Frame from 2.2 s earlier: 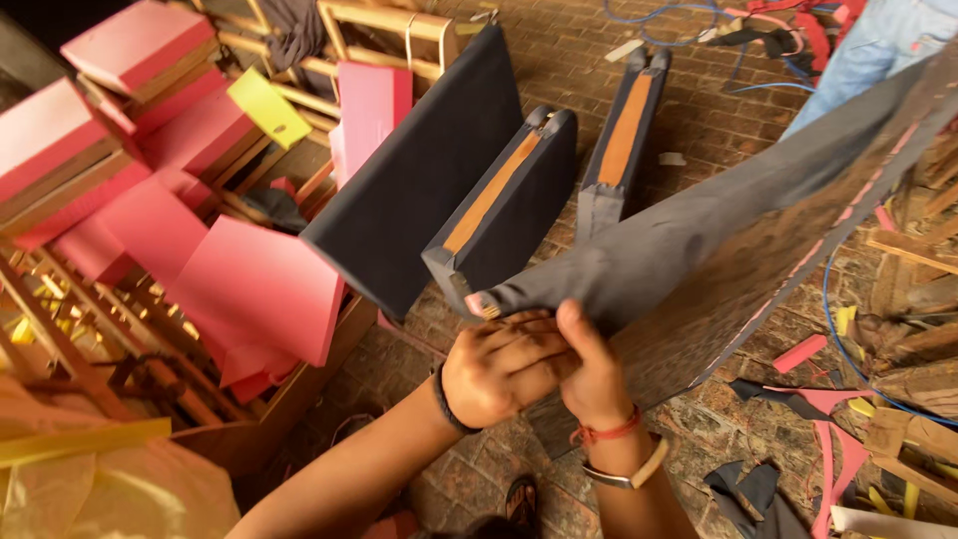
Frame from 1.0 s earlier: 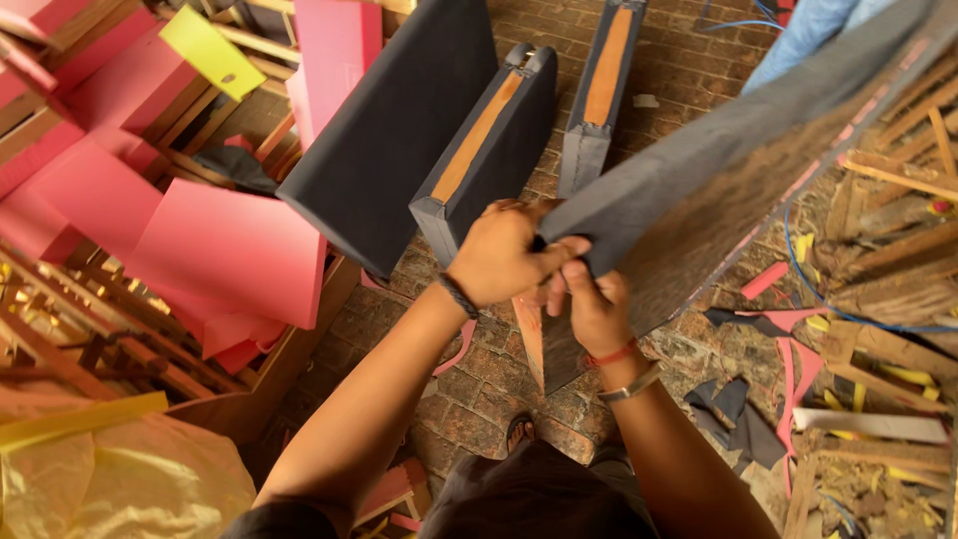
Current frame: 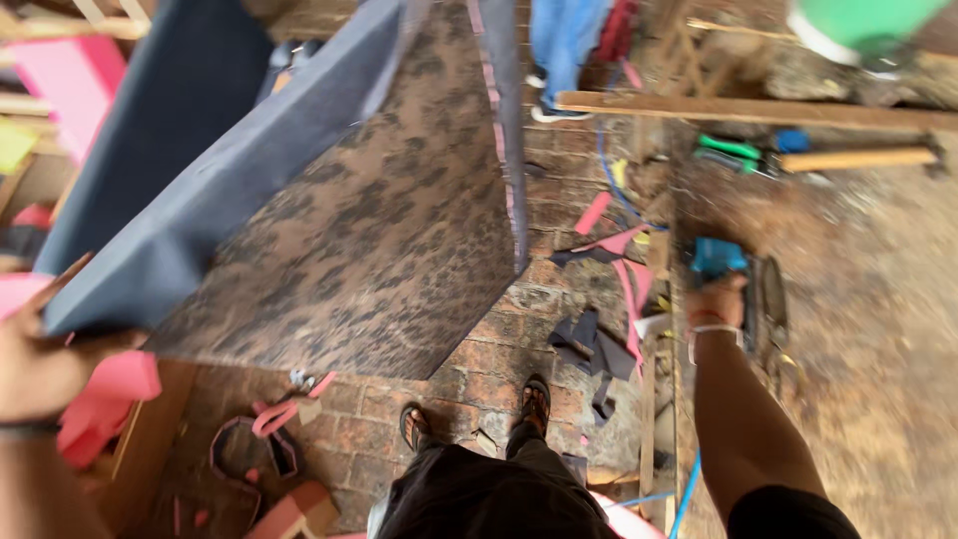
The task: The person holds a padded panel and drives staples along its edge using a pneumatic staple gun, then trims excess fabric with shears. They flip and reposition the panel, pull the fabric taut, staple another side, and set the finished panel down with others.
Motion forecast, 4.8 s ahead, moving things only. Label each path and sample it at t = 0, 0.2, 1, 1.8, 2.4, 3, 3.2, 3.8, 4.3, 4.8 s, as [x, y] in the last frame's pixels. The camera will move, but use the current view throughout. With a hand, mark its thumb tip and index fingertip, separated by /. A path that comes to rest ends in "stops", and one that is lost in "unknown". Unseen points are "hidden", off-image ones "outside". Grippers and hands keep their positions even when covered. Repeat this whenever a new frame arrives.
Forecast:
grey padded panel with patterned backing: [337, 217] [343, 195] [300, 204] [383, 170] [364, 175] [355, 204] [328, 206] [370, 190] [356, 205] [353, 259]
blue pneumatic staple gun: [721, 279] [659, 251] [181, 354] [322, 272] [384, 232] [380, 215] [373, 216] [327, 268] [303, 311] [486, 300]
left hand: [140, 336]/[102, 262] [152, 324]/[108, 250] [174, 320]/[149, 231] [279, 172]/[294, 123] [309, 185]/[324, 85] [296, 203]/[328, 92] [284, 204]/[263, 87] [245, 204]/[230, 159] [255, 198]/[242, 158] [307, 217]/[261, 142]
right hand: [698, 283]/[722, 270] [634, 257]/[645, 249] [270, 362]/[268, 341] [356, 306]/[368, 304] [391, 267]/[395, 249] [380, 248]/[376, 219] [375, 251]/[371, 228] [329, 303]/[334, 295] [300, 345]/[318, 346] [471, 326]/[480, 311]

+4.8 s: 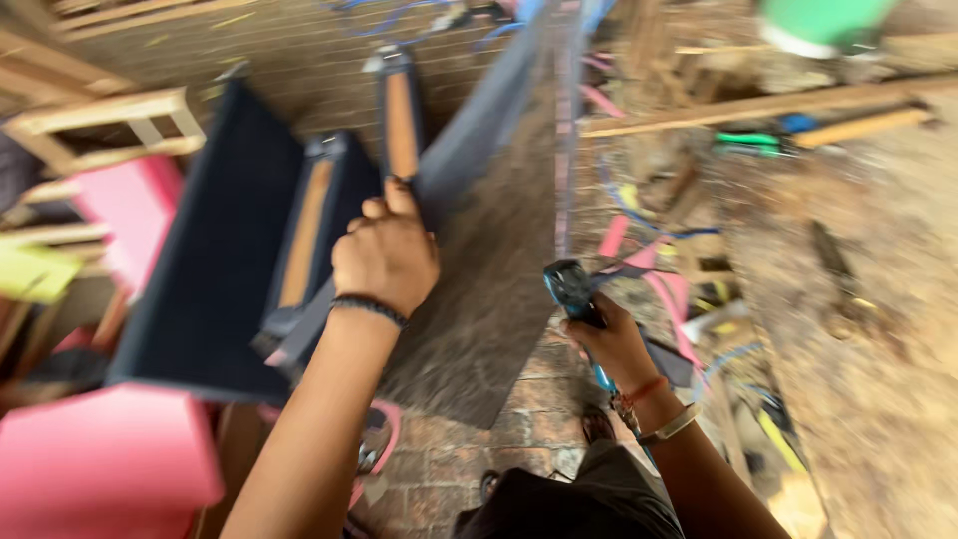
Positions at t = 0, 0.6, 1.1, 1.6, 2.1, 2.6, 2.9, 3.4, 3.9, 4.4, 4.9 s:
grey padded panel with patterned backing: [472, 269] [539, 224] [521, 222] [517, 218] [511, 206] [509, 211] [505, 220] [530, 202] [535, 183] [563, 159] [507, 216]
blue pneumatic staple gun: [573, 299] outside [928, 247] stops
large metal shears with brass handles: [840, 284] [840, 284] [840, 284] [662, 183] [614, 77] [631, 35] [631, 39] [630, 94] [599, 33] [663, 57] [776, 274]
left hand: [429, 240]/[387, 184] [538, 117]/[513, 27] [506, 64]/[519, 56] [567, 26]/[541, 32] [576, 37]/[540, 47] [567, 34]/[535, 45] [558, 35]/[531, 51] [551, 30]/[541, 40] [546, 50]/[539, 44] [588, 54]/[588, 37] [535, 28]/[555, 33]
right hand: [566, 325]/[568, 312] [873, 357]/[919, 336] [766, 322]/[777, 318] [673, 239]/[649, 256] [582, 171]/[561, 208] [579, 124]/[557, 161] [575, 125]/[561, 163] [648, 145]/[635, 176] [624, 105]/[621, 119] [647, 136]/[660, 159] [747, 301]/[760, 312]

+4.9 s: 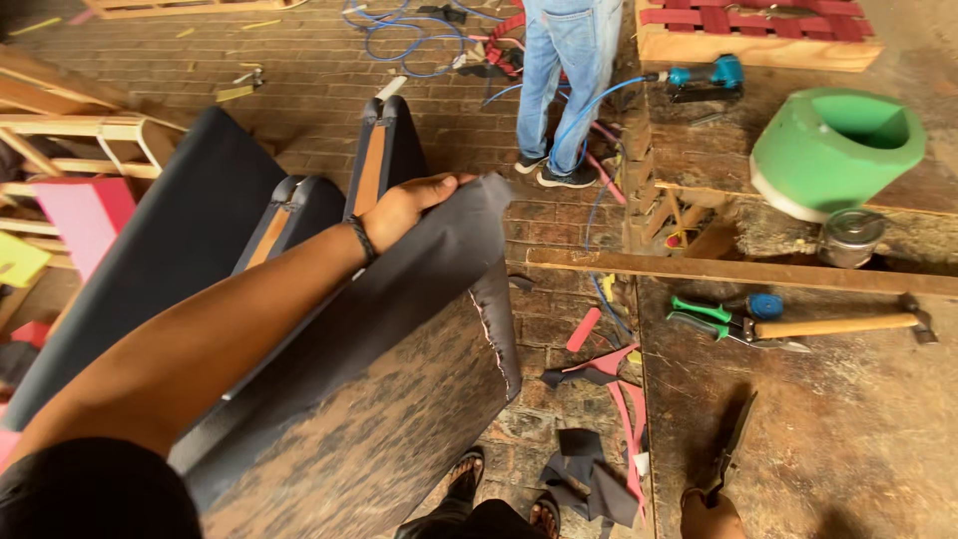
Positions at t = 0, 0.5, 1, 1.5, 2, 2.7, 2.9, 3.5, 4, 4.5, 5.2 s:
grey padded panel with patterned backing: [374, 389] [442, 367] [440, 369] [430, 372] [426, 368] [348, 383] [363, 387] [375, 385] [366, 384] [351, 390] [323, 384]
blue pneumatic staple gun: outside outside outside outside outside outside outside outside [587, 339] [519, 267] [463, 300]
left hand: [451, 177]/[480, 181] [530, 220]/[563, 223] [561, 222]/[567, 240] [568, 230]/[561, 241] [557, 237]/[560, 243] [465, 199]/[434, 169] [460, 198]/[419, 157] [438, 210]/[384, 181] [470, 205]/[432, 160] [471, 200]/[431, 163] [412, 207]/[431, 166]
right hand: [688, 480]/[703, 495] [562, 289]/[625, 241] [556, 262]/[584, 247] [533, 259]/[555, 267] [554, 278]/[541, 281] [461, 210]/[454, 226] [533, 308]/[526, 311] outside [536, 345]/[543, 339] [482, 280]/[479, 260] [451, 323]/[446, 302]

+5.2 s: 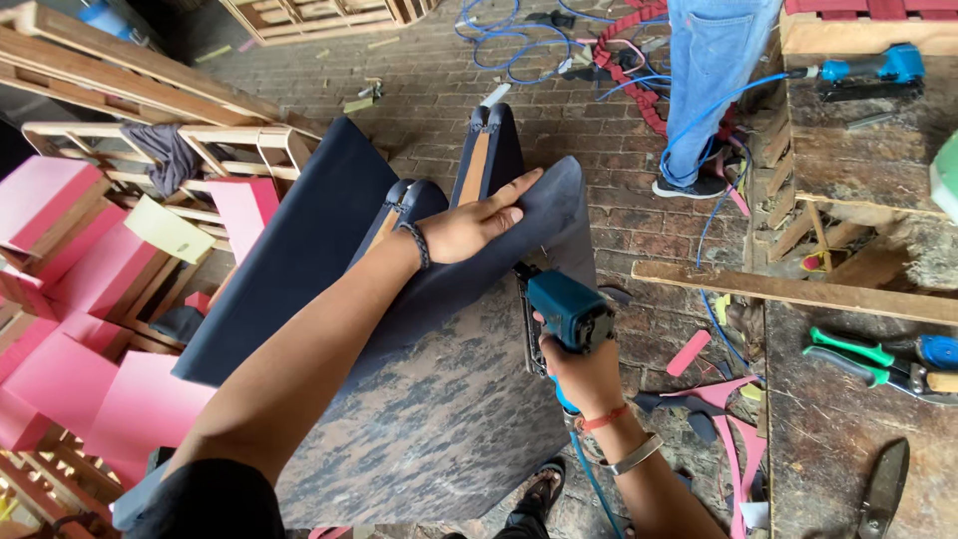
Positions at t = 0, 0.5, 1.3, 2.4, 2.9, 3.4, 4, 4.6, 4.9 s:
grey padded panel with patterned backing: [419, 382] [424, 374] [432, 388] [419, 386] [428, 383] [453, 402] [437, 397] [422, 407] [422, 403]
blue pneumatic staple gun: [566, 319] [601, 273] [675, 347] [752, 408] [752, 408] [844, 443] [602, 344] [540, 373] [499, 391]
left hand: [515, 217]/[537, 177] [524, 246]/[558, 174] [506, 289]/[563, 186] [454, 261]/[471, 278] [498, 287]/[532, 236] [498, 305]/[533, 246] [498, 304]/[533, 236] [489, 306]/[521, 251] [474, 282]/[494, 225]
right hand: [545, 337]/[541, 315] [584, 296]/[580, 276] [655, 353]/[661, 343] [493, 294]/[496, 323] [501, 313]/[505, 333] [812, 453]/[859, 444] [575, 353]/[583, 343] [527, 371]/[532, 351] [499, 395]/[510, 397]

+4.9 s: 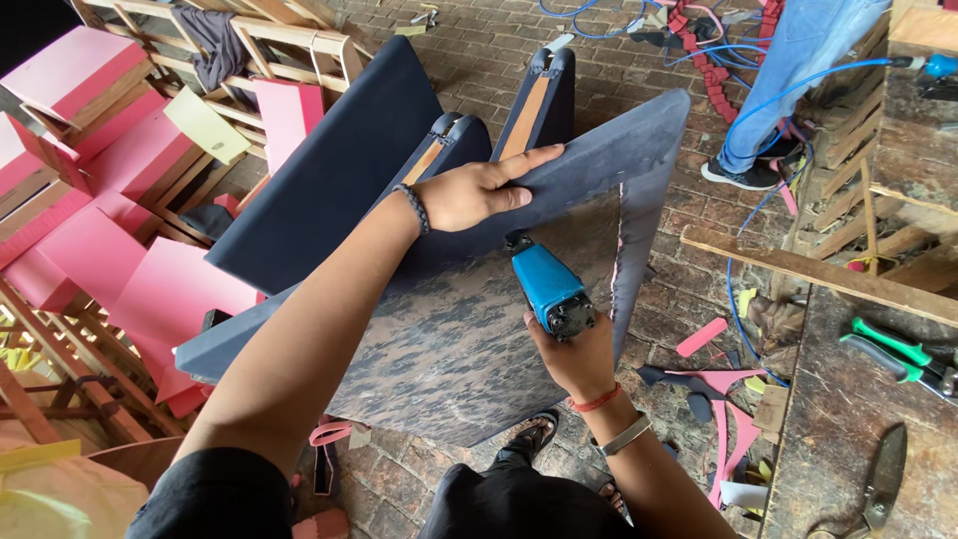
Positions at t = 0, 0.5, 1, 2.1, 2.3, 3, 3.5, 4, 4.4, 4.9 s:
grey padded panel with patterned backing: [457, 307] [455, 305] [451, 308] [463, 309] [463, 310] [473, 315] [478, 311] [365, 357] [305, 381] [307, 356]
blue pneumatic staple gun: [549, 290] [535, 305] [572, 284] [689, 245] [694, 237] [823, 409] [828, 427] stops
left hand: [529, 199]/[561, 146] [535, 196]/[563, 146] [534, 197]/[565, 145] [515, 230]/[562, 153] [514, 231]/[559, 155] [524, 219]/[474, 180] [540, 234]/[474, 207] [315, 316]/[254, 304] [114, 337]/[74, 325] [152, 226]/[126, 206]
right hand: [527, 318]/[537, 322] [523, 329]/[534, 329] [553, 306]/[563, 295] [651, 261]/[658, 239] [654, 257]/[660, 234] [791, 416]/[836, 405] [720, 374]/[753, 357] [507, 320]/[511, 288] [401, 356]/[402, 335] [378, 344]/[395, 327]

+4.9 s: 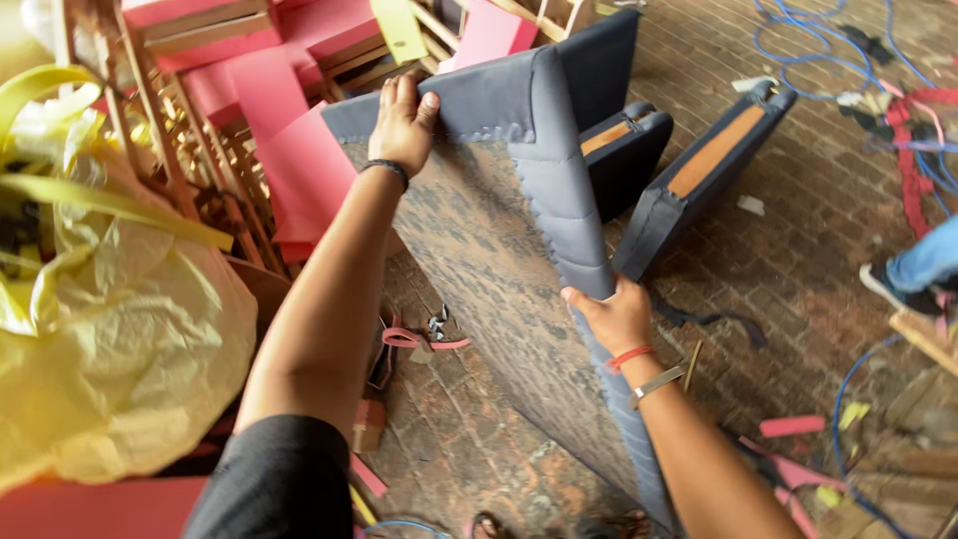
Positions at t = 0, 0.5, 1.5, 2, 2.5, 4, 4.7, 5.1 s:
grey padded panel with patterned backing: [501, 269] [562, 278] [610, 323] [613, 323] [615, 290] [443, 267] [430, 266] [430, 266]
left hand: [438, 93]/[421, 65] [619, 434]/[589, 359] [510, 342]/[510, 316] [525, 337]/[523, 319] [498, 319]/[497, 313] [372, 266]/[374, 247] [454, 327]/[449, 312] [475, 301]/[470, 291]
right hand: [568, 290]/[585, 281] [598, 301]/[622, 296] [578, 305]/[578, 279] [601, 280]/[601, 279] [668, 250]/[671, 232] [496, 251]/[490, 235] [543, 275]/[544, 267] [598, 273]/[599, 266]

